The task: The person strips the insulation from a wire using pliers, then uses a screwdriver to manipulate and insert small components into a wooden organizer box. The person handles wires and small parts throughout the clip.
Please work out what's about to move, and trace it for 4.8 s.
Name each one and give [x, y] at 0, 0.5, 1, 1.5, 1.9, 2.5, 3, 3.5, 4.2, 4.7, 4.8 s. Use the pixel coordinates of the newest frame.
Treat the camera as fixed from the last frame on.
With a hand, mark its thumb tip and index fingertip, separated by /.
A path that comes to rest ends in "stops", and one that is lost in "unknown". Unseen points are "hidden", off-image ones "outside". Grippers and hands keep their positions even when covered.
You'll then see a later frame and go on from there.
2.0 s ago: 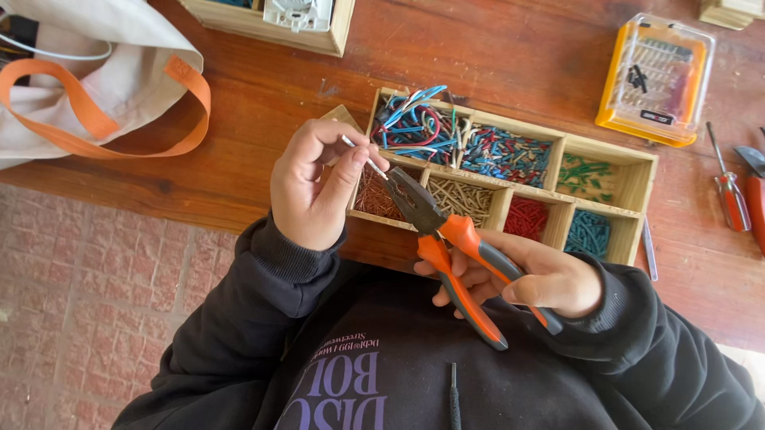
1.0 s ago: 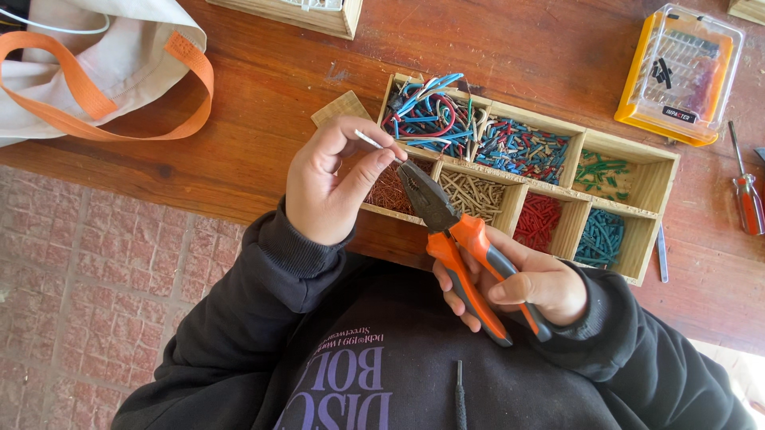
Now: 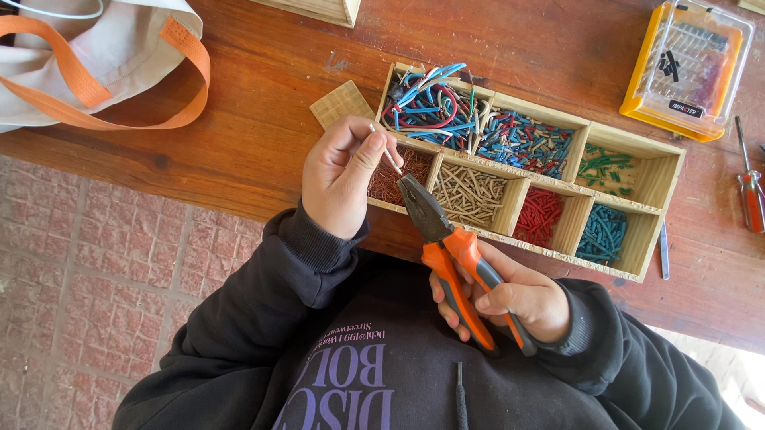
short white wire: [385, 149] [380, 149] [372, 144] [354, 130] [367, 140] [371, 140] [373, 144] [372, 145] [375, 150] [382, 156] [382, 153]
left hand: [378, 132]/[389, 150] [372, 133]/[381, 147] [364, 128]/[371, 142] [347, 116]/[354, 124] [366, 127]/[360, 141] [372, 130]/[367, 137] [374, 136]/[372, 143] [375, 137]/[371, 144] [378, 141]/[372, 147] [389, 147]/[375, 159] [386, 142]/[379, 156]
right hand: [479, 308]/[442, 267] [476, 308]/[439, 264] [474, 306]/[432, 260] [487, 308]/[449, 272] [508, 318]/[468, 278] [508, 311]/[448, 268] [496, 304]/[451, 263] [496, 306]/[437, 249] [496, 309]/[435, 238] [463, 299]/[438, 250] [461, 296]/[434, 246]

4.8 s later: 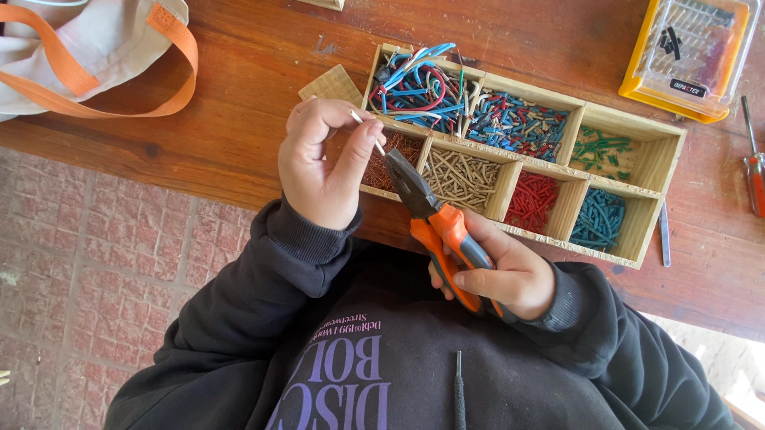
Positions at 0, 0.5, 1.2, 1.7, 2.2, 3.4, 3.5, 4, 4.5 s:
short white wire: [368, 133] [365, 128] [364, 132] [360, 126] [361, 123] [358, 123] [358, 123] [356, 121] [351, 118]
left hand: [372, 121]/[366, 136] [369, 117]/[360, 133] [368, 120]/[359, 133] [366, 113]/[352, 137] [364, 109]/[359, 129] [353, 102]/[350, 123] [352, 103]/[349, 122] [350, 102]/[347, 121] [346, 98]/[341, 115]
right hand: [453, 280]/[427, 230] [462, 290]/[434, 228] [461, 291]/[431, 227] [456, 293]/[424, 231] [457, 295]/[427, 242] [446, 284]/[418, 230] [446, 284]/[418, 230] [445, 286]/[419, 226] [447, 290]/[419, 232]

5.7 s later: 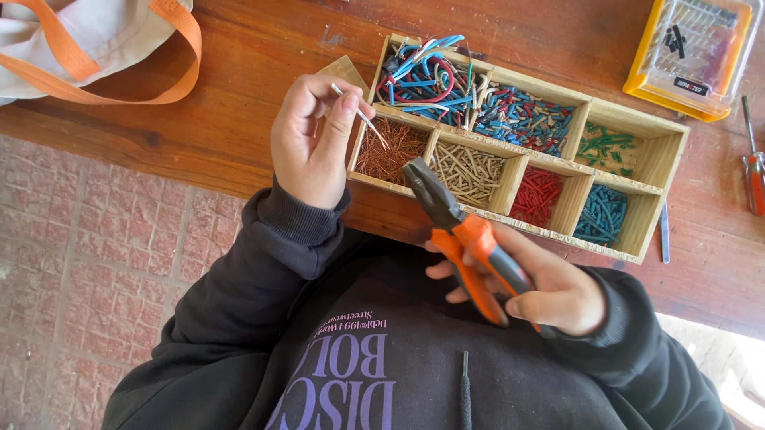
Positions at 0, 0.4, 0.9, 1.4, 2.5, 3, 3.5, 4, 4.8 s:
orange-handled pliers: [461, 235] [628, 271] [727, 236] [744, 207] [709, 194] stops
short white wire: [355, 109] [366, 123] [365, 122] [368, 129] [371, 125] [376, 129] stops
metal tweezers: [665, 234] [665, 234] [665, 234] [665, 234] [422, 155] [403, 149] [391, 143] [394, 142] hidden
left hand: [349, 93]/[356, 100] [357, 109]/[367, 110] [364, 109]/[366, 111] [369, 118]/[366, 115] [382, 125]/[375, 120] [391, 131]/[378, 132] [391, 127]/[374, 131] [391, 123]/[378, 131] [386, 116]/[376, 127]
right hand: [505, 314]/[455, 227] [634, 328]/[629, 265] [707, 275]/[731, 259] [678, 229]/[711, 214] [423, 161]/[426, 157] [414, 155]/[415, 157] [404, 147]/[413, 159] [399, 143]/[422, 161] [402, 146]/[419, 161]

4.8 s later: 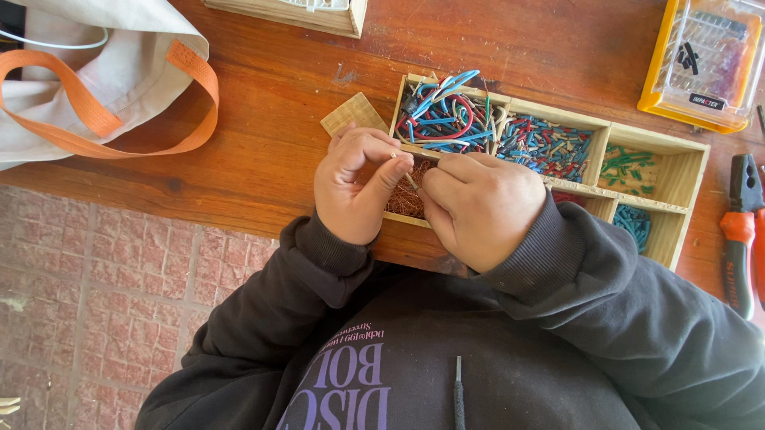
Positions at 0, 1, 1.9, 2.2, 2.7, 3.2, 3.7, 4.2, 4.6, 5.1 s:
short white wire: [403, 170] [390, 162] [376, 140] [381, 142] [379, 143] [393, 154] [398, 155] [393, 153] [392, 145] [383, 140]
metal tweezers: hidden hidden hidden [428, 196] [437, 183] [431, 175] [418, 178] [416, 187] [423, 193] [427, 186]
left hand: [409, 158]/[399, 169] [388, 138]/[390, 153] [380, 121]/[373, 125] [387, 125]/[380, 130] [380, 124]/[377, 136] [405, 140]/[384, 155] [415, 145]/[391, 157] [404, 135]/[387, 151] [400, 126]/[385, 144] [389, 121]/[378, 135]
right hand: [425, 185]/[443, 199] [422, 201]/[436, 204] [426, 205]/[444, 203] [430, 205]/[448, 201] [447, 183]/[452, 185] [428, 180]/[441, 177] [419, 178]/[432, 178] [430, 186]/[443, 196] [431, 189]/[450, 200] [431, 191]/[447, 201]

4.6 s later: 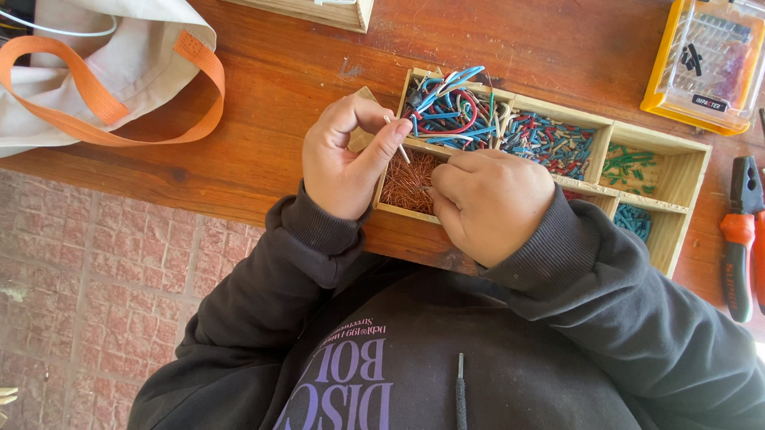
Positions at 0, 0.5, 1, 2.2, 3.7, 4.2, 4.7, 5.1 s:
metal tweezers: [427, 189] [431, 181] [436, 173] [428, 152] [444, 172] [445, 172] [429, 171] [438, 182]
left hand: [406, 120]/[391, 139] [395, 116]/[384, 130] [405, 125]/[395, 142] [410, 144]/[410, 138] [408, 143]/[406, 126] [418, 150]/[401, 137] [423, 152]/[400, 150] [419, 146]/[402, 142]
right hand: [435, 185]/[453, 197] [434, 187]/[450, 197] [435, 178]/[440, 174] [434, 179]/[433, 186] [444, 175]/[437, 165] [435, 175]/[437, 172] [438, 174]/[440, 176] [440, 185]/[446, 194]

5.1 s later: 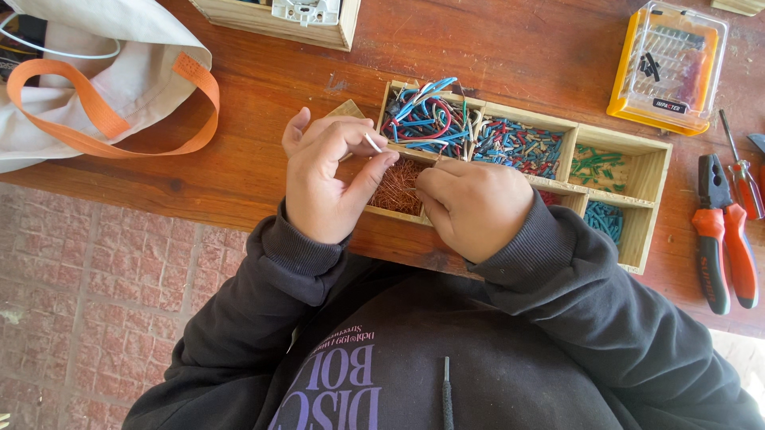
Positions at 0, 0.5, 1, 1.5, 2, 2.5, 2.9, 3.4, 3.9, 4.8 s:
short white wire: [377, 147] [370, 144] [385, 172] [413, 189] [441, 206] [426, 184] [366, 169] [470, 195] hidden hidden
metal tweezers: [418, 186] [429, 197] [442, 176] [459, 216] [501, 194] [495, 206] [490, 203] [557, 180] hidden hidden
small square wooden divider: [344, 112] [344, 112] [344, 112] [344, 112] [344, 112] [344, 112] [344, 112] [344, 112] [344, 112] [346, 157]
left hand: [397, 152]/[381, 149] [390, 149]/[377, 147] [407, 159]/[406, 164] [427, 172]/[428, 184] [443, 183]/[453, 191] [434, 179]/[442, 180] [366, 174]/[363, 159] [457, 186]/[464, 196] [355, 175]/[350, 132] [335, 190]/[324, 122]
right hand: [419, 189]/[426, 197] [430, 199]/[439, 198] [438, 176]/[433, 159] [435, 197]/[429, 190] [496, 196]/[496, 183] [487, 203]/[479, 192] [481, 201]/[474, 193] [545, 176]/[540, 169] [490, 187]/[467, 171] [476, 180]/[460, 171]

